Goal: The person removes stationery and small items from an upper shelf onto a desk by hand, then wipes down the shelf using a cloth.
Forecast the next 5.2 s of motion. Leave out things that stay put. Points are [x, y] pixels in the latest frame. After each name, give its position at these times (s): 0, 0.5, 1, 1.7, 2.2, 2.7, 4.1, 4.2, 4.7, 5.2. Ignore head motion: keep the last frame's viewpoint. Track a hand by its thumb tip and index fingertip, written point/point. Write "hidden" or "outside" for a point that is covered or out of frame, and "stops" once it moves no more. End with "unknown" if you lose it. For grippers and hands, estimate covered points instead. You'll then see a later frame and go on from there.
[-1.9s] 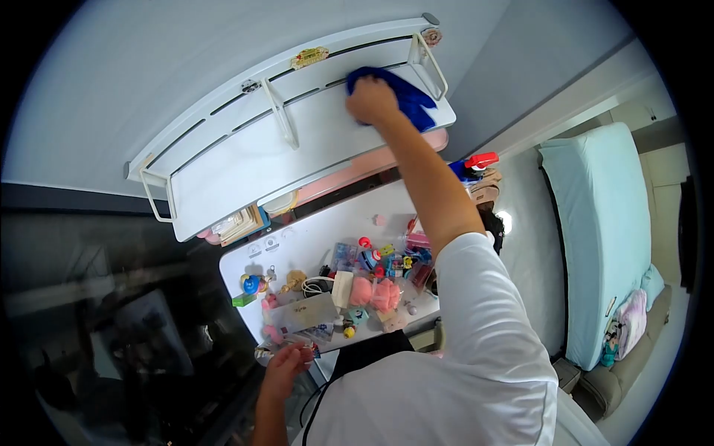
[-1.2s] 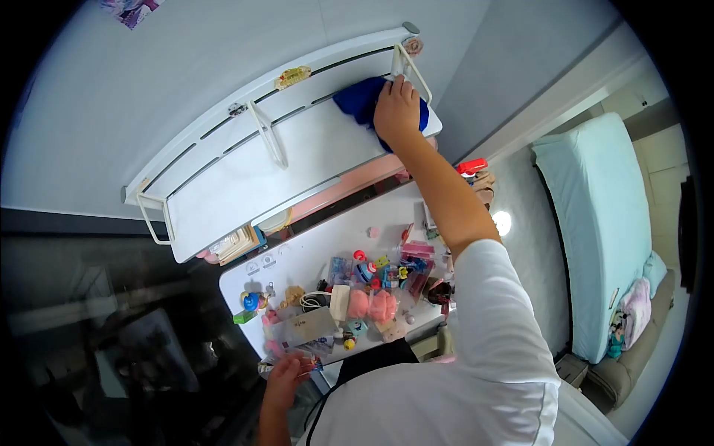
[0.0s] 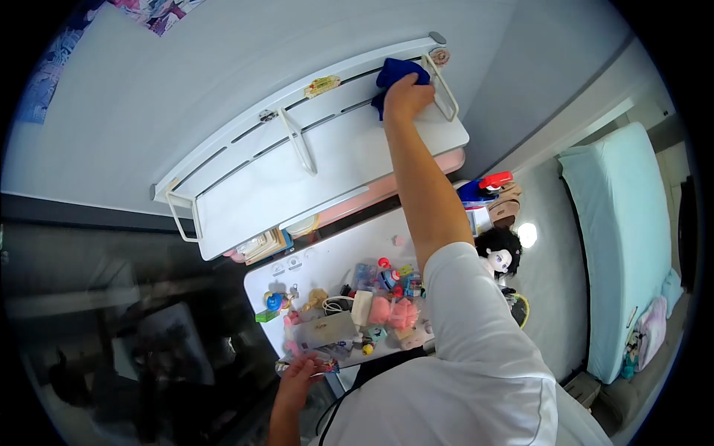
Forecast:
blue cleaning cloth: [398, 81] [360, 138] [400, 138] [365, 171] [389, 158] [430, 145] [468, 134] [469, 136] [493, 117] [392, 119]
left hand: [309, 360]/[316, 356] [319, 356]/[327, 353] [314, 365]/[321, 361] [321, 363]/[328, 359] [323, 366]/[331, 362] [321, 366]/[328, 362] [318, 363]/[326, 361] [317, 364]/[325, 361] [316, 367]/[324, 364] [322, 372]/[328, 367]
right hand: [414, 76]/[423, 84] [374, 122]/[375, 118] [409, 121]/[413, 120] [341, 187]/[333, 175] [365, 183]/[362, 160] [415, 164]/[418, 148] [463, 122]/[468, 117] [462, 122]/[467, 119] [488, 102]/[500, 90] [381, 127]/[390, 100]

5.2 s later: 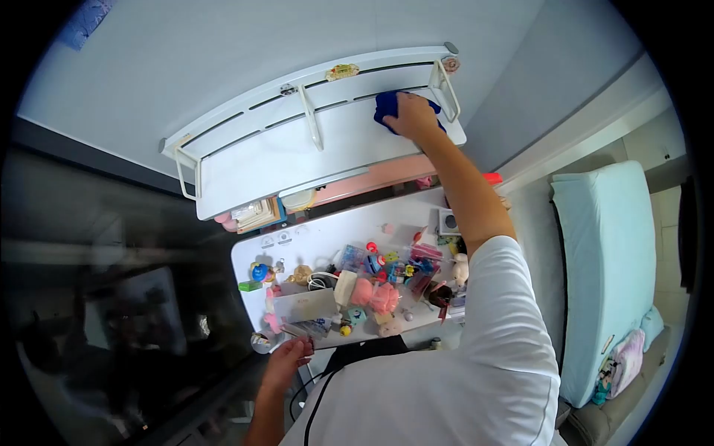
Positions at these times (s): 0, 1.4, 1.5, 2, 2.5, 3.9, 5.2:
blue cleaning cloth: [399, 111] [367, 88] [397, 80] [403, 60] [379, 64] [387, 109] [343, 154]
left hand: [300, 342]/[306, 340] [289, 348]/[296, 348] [289, 352]/[295, 351] [287, 349]/[295, 348] [295, 352]/[302, 351] [295, 355]/[302, 354] [338, 201]/[330, 163]
right hand: [389, 117]/[400, 95] [377, 80]/[382, 80] [398, 72]/[407, 74] [401, 56]/[418, 47] [384, 73]/[386, 56] [368, 111]/[390, 87] [336, 166]/[342, 140]

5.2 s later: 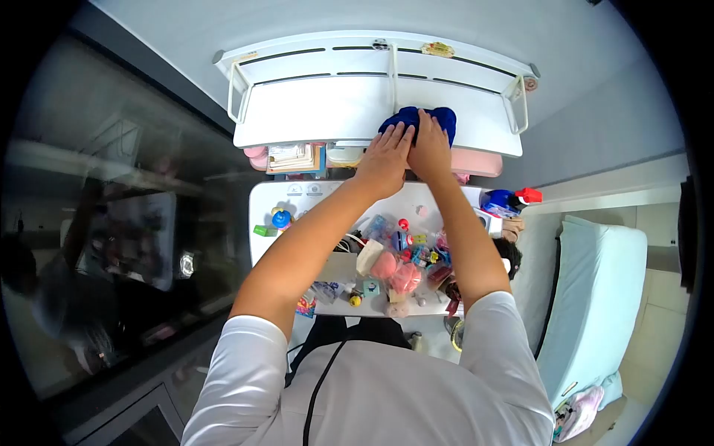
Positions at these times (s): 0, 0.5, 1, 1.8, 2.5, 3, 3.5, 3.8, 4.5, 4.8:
blue cleaning cloth: [419, 124] [327, 125] [307, 120] [351, 104] [268, 120] [212, 162] [199, 174] [174, 181] [122, 276] [99, 306]
left hand: [402, 167]/[408, 128] [297, 162]/[296, 131] [266, 158]/[265, 135] [271, 157]/[272, 135] [237, 165]/[232, 145] [195, 176]/[202, 170] [160, 173]/[170, 156] [170, 204]/[158, 188] [41, 261]/[48, 251] unknown
right hand: [409, 133]/[422, 111] [307, 130]/[325, 110] [313, 133]/[314, 113] [342, 96]/[359, 79] [260, 127]/[254, 113] [218, 142]/[205, 144] [217, 135]/[204, 138] [145, 179]/[149, 162] [166, 246]/[157, 229] [207, 276]/[191, 263]

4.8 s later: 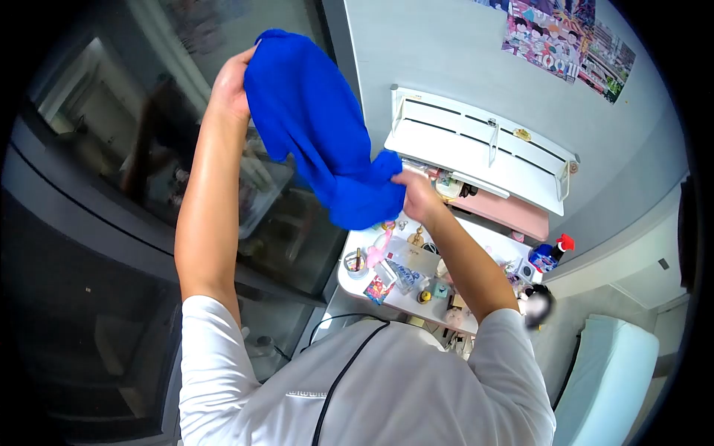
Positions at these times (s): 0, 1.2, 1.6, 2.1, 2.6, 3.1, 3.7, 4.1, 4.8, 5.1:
blue cleaning cloth: [319, 132] [285, 190] [317, 175] [317, 158] [340, 201] [393, 213] [439, 198] [444, 175] [481, 157] [468, 153]
left hand: [264, 45]/[285, 46] [222, 193]/[243, 195] [253, 153]/[249, 153] [249, 138]/[253, 147] [290, 174]/[303, 176] [346, 197]/[340, 191] [410, 175]/[402, 183] [437, 168]/[437, 171] [423, 163]/[419, 147] [403, 165]/[405, 147]
right hand: [392, 176]/[380, 168] [295, 140]/[301, 144] [351, 116]/[363, 105] [380, 114]/[381, 113] [374, 173]/[364, 172] [429, 190]/[433, 187] [467, 184]/[469, 188] [449, 191]/[439, 188] [474, 149]/[482, 149] [452, 152]/[467, 142]

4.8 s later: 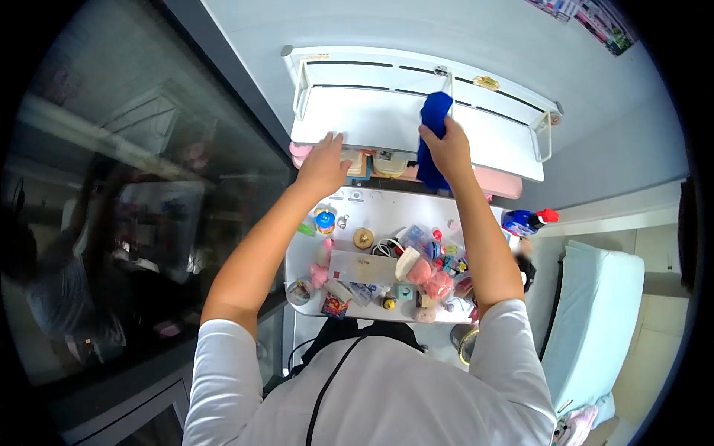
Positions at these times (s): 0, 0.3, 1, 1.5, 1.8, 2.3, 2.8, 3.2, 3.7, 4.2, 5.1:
blue cleaning cloth: [434, 138] [411, 119] [341, 99] [338, 112] [365, 105] [380, 109] [416, 115] [420, 118] [481, 154] [486, 136] [477, 126]
left hand: [348, 161]/[337, 136] [322, 160]/[320, 133] [299, 106]/[294, 110] [299, 106]/[294, 109] [300, 107]/[295, 111] [300, 107]/[295, 111] [301, 107]/[296, 111] [306, 109]/[296, 108] [455, 118]/[438, 111] [460, 104]/[456, 114] [457, 111]/[454, 118]
right hand: [422, 130]/[433, 123] [388, 122]/[407, 103] [320, 102]/[321, 90] [321, 132]/[310, 126] [356, 118]/[347, 104] [363, 106]/[364, 105] [401, 119]/[415, 104] [404, 128]/[411, 112] [482, 167]/[475, 148] [475, 138]/[480, 119] [467, 125]/[458, 113]

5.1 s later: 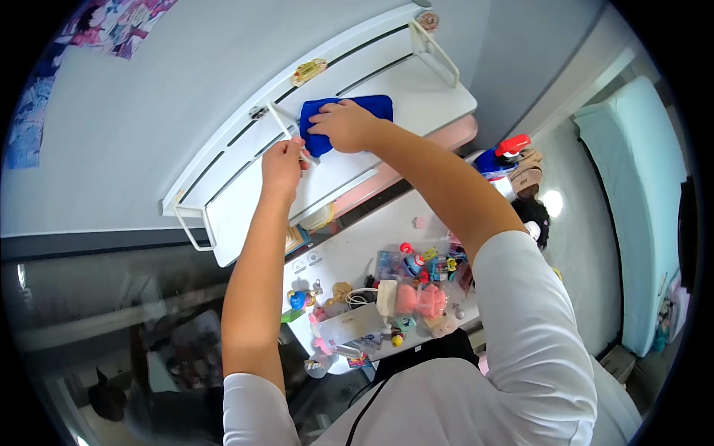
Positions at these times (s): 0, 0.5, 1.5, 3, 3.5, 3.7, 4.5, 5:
blue cleaning cloth: [345, 120] [392, 84] [341, 50] [355, 53] [304, 83] [289, 93] [219, 182] [384, 158]
left hand: [299, 139]/[306, 146] [300, 144]/[307, 151] [284, 216]/[288, 211] [288, 245]/[291, 239] [271, 269]/[273, 261] [270, 272]/[271, 264] [258, 255]/[256, 247] [307, 87]/[295, 69]
right hand: [331, 134]/[315, 128] [397, 64]/[408, 63] [338, 62]/[328, 39] [340, 27]/[351, 30] [275, 66]/[286, 63] [264, 80]/[274, 74] [203, 154]/[202, 152] [407, 123]/[382, 117]

